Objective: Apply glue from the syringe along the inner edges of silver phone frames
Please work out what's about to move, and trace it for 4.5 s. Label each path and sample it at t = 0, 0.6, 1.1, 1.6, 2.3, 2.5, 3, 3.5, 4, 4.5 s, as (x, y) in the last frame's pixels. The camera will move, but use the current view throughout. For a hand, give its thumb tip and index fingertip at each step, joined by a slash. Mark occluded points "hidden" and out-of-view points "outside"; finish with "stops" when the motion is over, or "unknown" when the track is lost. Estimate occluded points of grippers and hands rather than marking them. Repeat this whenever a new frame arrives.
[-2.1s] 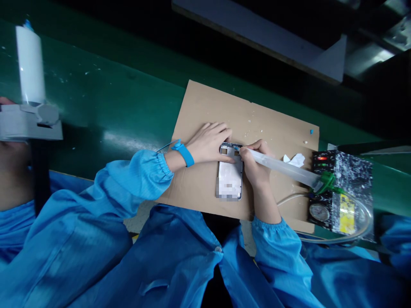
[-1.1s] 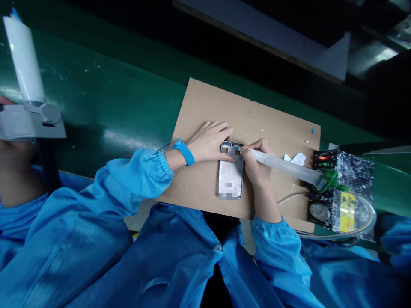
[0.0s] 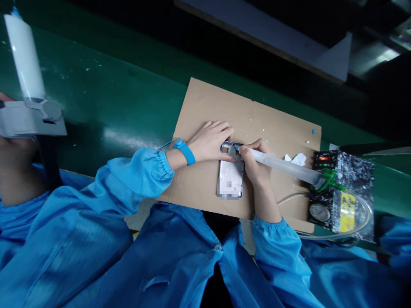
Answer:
translucent glue syringe with green cap: (285, 167) (281, 166) (279, 166) (278, 165) (281, 164) (283, 165) (293, 162) (304, 173) (322, 198) (324, 201)
silver phone frame: (231, 170) (231, 170) (230, 170) (229, 170) (229, 169) (229, 169) (220, 128) (198, 47) stops
left hand: (234, 159)/(228, 143) (234, 159)/(228, 143) (235, 158)/(227, 143) (235, 157)/(226, 143) (235, 158)/(226, 142) (235, 157)/(226, 143) (219, 115)/(214, 95) (208, 102)/(205, 92) stops
right hand: (241, 145)/(246, 154) (239, 145)/(245, 153) (239, 144)/(244, 151) (239, 144)/(243, 152) (240, 145)/(244, 154) (242, 145)/(246, 154) (257, 137)/(260, 149) (271, 142)/(269, 150) (308, 165)/(304, 172) (311, 171)/(303, 180)

